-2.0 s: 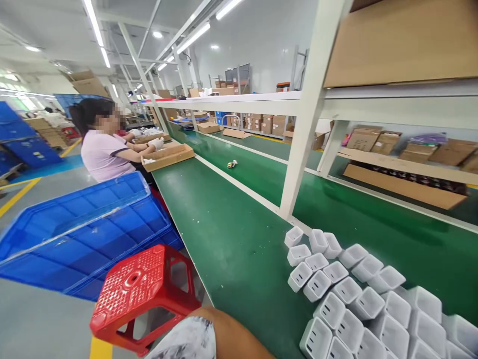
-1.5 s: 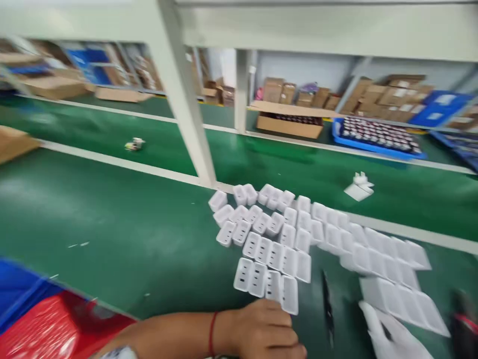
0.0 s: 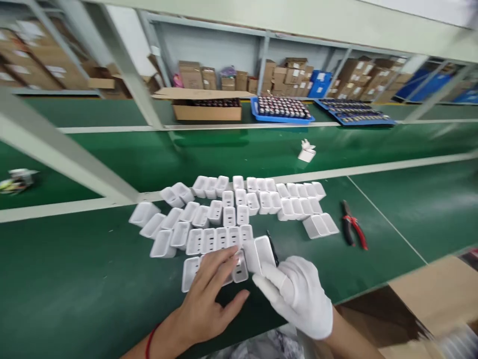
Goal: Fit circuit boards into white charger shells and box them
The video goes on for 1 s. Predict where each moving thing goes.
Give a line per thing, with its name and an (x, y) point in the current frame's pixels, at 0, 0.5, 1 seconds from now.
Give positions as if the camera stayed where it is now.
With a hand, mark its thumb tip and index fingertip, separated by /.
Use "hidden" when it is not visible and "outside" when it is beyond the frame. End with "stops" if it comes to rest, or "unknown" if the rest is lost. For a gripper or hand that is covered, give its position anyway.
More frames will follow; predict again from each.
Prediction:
white charger shell: (260, 254) (134, 254) (139, 274)
left hand: (239, 283)/(242, 258) (151, 261)/(127, 235) (145, 277)/(141, 247)

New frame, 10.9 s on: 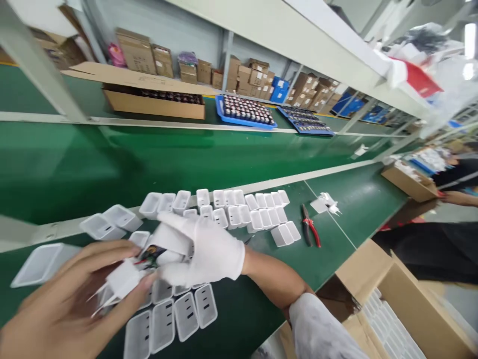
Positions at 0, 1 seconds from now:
left hand: (153, 264)/(143, 249) (142, 274)/(142, 250)
right hand: (162, 273)/(158, 210) (155, 270)/(149, 224)

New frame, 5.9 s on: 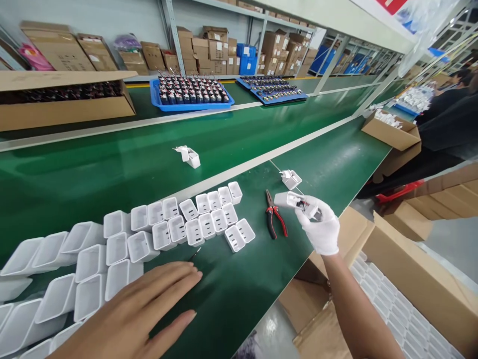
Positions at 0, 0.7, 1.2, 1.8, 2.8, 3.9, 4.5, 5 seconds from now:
white charger shell with circuit board: (293, 201) (236, 261) (229, 268) (221, 272) (220, 269) (267, 229) (299, 217) (307, 209)
left hand: (193, 308)/(207, 267) (229, 281)/(239, 240) (224, 286)/(233, 245) (218, 289)/(226, 249) (219, 302)/(221, 248) (227, 315)/(219, 260) outside/(230, 341) unknown
right hand: (296, 208)/(301, 200) (250, 269)/(245, 263) (247, 276)/(238, 267) (241, 278)/(229, 267) (229, 267)/(233, 231) (272, 224)/(255, 209) (294, 218)/(309, 197) unknown

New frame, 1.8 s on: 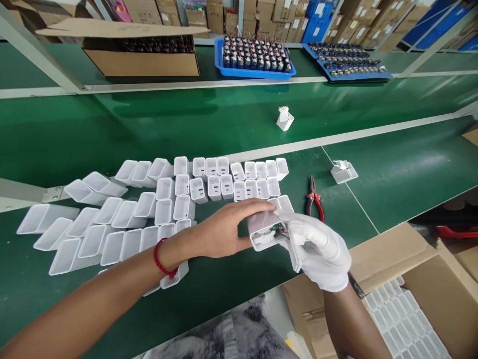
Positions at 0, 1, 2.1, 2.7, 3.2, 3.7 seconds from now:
white charger shell with circuit board: (267, 228) (271, 226) (333, 203) (353, 209) (360, 205) (367, 202)
left hand: (265, 240)/(278, 210) (265, 250)/(272, 209) (274, 262)/(266, 219) (250, 310)/(264, 283) unknown
right hand: (284, 240)/(288, 224) (277, 227)/(289, 196) (337, 201)/(312, 184) (348, 207)/(372, 191) unknown

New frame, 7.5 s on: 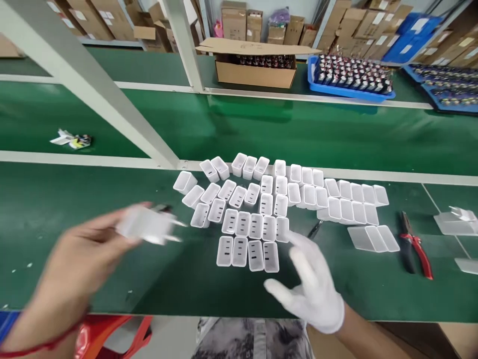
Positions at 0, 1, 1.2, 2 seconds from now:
green circuit board with white pad and plug: hidden (328, 251) (334, 253) (337, 260)
white charger shell: (271, 256) (273, 255) (286, 264) (291, 285)
right hand: (274, 272)/(297, 248) (350, 257)/(325, 216) (353, 259)/(337, 215) (356, 267)/(346, 223)

